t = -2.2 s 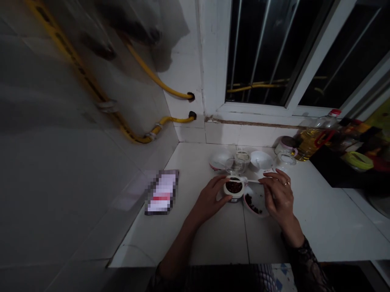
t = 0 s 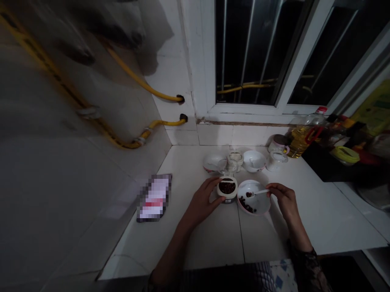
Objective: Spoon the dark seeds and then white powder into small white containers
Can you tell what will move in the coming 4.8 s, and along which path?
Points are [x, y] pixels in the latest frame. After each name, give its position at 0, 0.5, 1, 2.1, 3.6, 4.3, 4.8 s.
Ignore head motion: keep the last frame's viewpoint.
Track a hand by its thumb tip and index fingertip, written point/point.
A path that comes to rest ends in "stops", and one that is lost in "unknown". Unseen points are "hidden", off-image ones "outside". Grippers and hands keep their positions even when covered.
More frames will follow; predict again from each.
small white plastic spoon: [257, 193] [236, 180] [251, 185] [251, 195] [259, 185] [263, 191] [262, 196]
left hand: [223, 196]/[223, 179] [224, 196]/[224, 179] [223, 196]/[223, 181] [223, 197]/[223, 180] [218, 192]/[220, 184] [252, 206]/[243, 201] [257, 210]/[246, 199]
right hand: [269, 187]/[266, 189] [249, 177]/[242, 179] [265, 183]/[257, 182] [258, 189]/[255, 192] [276, 189]/[271, 188] [277, 192]/[271, 191] [277, 200]/[272, 195]

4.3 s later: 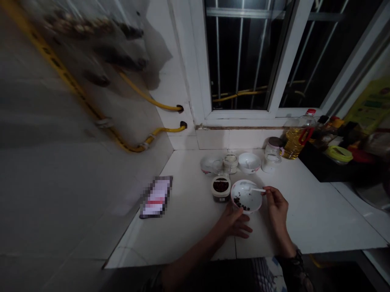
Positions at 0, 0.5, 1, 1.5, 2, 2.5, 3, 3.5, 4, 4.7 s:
small white plastic spoon: [255, 190] [254, 195] [260, 206] [259, 216] [249, 220] [240, 218] [235, 220] [240, 218] [233, 181] [244, 205]
white bowl with red pattern: [246, 196] [249, 199] [253, 212] [248, 215] [236, 207] [238, 210] [234, 213] [235, 218] stops
left hand: [244, 204]/[239, 202] [248, 208]/[242, 199] [246, 225]/[237, 200] [237, 231]/[230, 196] [227, 223]/[220, 194] [235, 228]/[225, 196] [231, 229]/[222, 200] [227, 228]/[221, 206] [224, 230]/[223, 211] [222, 231]/[221, 207]
right hand: [268, 190]/[264, 190] [267, 197]/[264, 193] [276, 216]/[270, 210] [278, 230]/[264, 224] [266, 230]/[255, 222] [247, 218]/[246, 219] [245, 221]/[242, 222] [252, 220]/[249, 217] [245, 183]/[242, 182] [257, 208]/[251, 203]

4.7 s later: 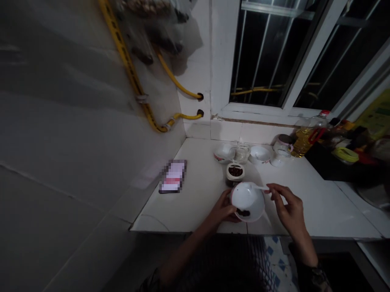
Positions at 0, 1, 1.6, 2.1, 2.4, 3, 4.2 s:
small white plastic spoon: [259, 187] [253, 203] [259, 195] [249, 169] [247, 170] [263, 203] [253, 204]
left hand: [237, 209]/[233, 191] [246, 213]/[239, 188] [240, 208]/[234, 192] [241, 207]/[235, 193] [241, 206]/[236, 193] [242, 208]/[235, 190] [245, 207]/[238, 186]
right hand: [272, 190]/[266, 186] [260, 203]/[256, 204] [271, 198]/[267, 198] [259, 168]/[256, 170] [255, 175]/[249, 172] [276, 202]/[270, 202] [263, 207]/[258, 207]

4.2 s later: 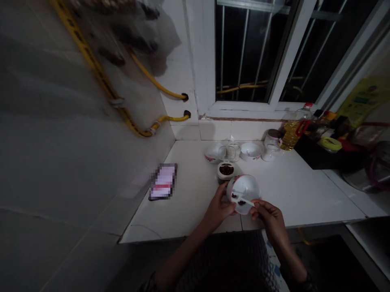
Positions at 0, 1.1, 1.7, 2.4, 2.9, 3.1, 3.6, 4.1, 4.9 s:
small white plastic spoon: [245, 200] [237, 165] [246, 174] [253, 198] [245, 198] [244, 196] [250, 177] [236, 164] [253, 188]
right hand: [254, 203]/[251, 203] [246, 170]/[240, 167] [260, 173]/[257, 175] [262, 194]/[260, 196] [252, 197]/[249, 199] [255, 195]/[253, 196] [262, 177]/[259, 178] [243, 162]/[240, 163] [266, 185]/[261, 185]

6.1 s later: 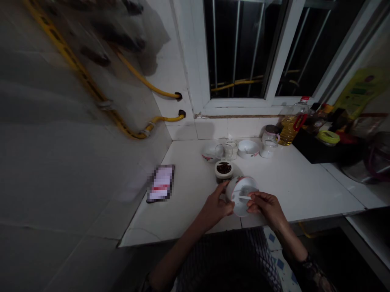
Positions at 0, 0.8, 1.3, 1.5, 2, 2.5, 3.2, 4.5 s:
small white plastic spoon: [243, 198] [252, 169] [232, 164] [238, 167] [265, 189] [262, 193] [253, 189] [253, 189]
white bowl with red pattern: [243, 195] [248, 196] [248, 195] [250, 193] [257, 190] stops
left hand: [235, 205]/[231, 183] [239, 199]/[238, 187] [244, 193]/[241, 184] [245, 191]/[242, 185] [248, 188]/[246, 185] [244, 186]/[240, 183] [218, 147]/[219, 139] [218, 174]/[217, 159]
right hand: [250, 195]/[248, 197] [265, 169]/[263, 170] [242, 167]/[233, 165] [251, 173]/[241, 171] [273, 183]/[272, 184] [269, 185]/[268, 186] [276, 180]/[272, 183] [273, 179]/[272, 179]

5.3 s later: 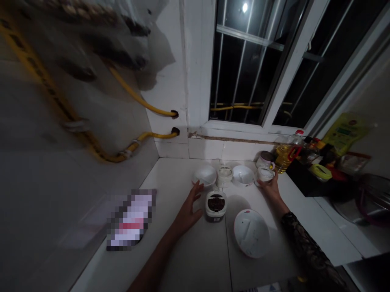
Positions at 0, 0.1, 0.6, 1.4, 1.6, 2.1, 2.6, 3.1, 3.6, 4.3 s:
small container of white powder: [265, 174] [265, 175] [275, 187] [295, 217] [290, 218] stops
white bowl with red pattern: [243, 175] [243, 175] [243, 175] [243, 175] [243, 175] [243, 175] [252, 183] [263, 200] stops
small white container with clear lid: [225, 175] [225, 175] [225, 175] [225, 175] [225, 175] [225, 175] [225, 175] [225, 175] [225, 175] [235, 174]
left hand: [200, 210]/[198, 182] [201, 209]/[198, 182] [200, 206]/[197, 181] [202, 210]/[199, 183] [203, 212]/[202, 185] [217, 221]/[208, 187] stops
right hand: [256, 179]/[272, 168] [257, 176]/[273, 168] [268, 188]/[286, 176] [293, 228]/[303, 203] [310, 222]/[306, 206] [251, 175]/[251, 171] [259, 184]/[254, 179] [269, 195]/[263, 188] [233, 180]/[229, 159] [235, 180]/[234, 164]

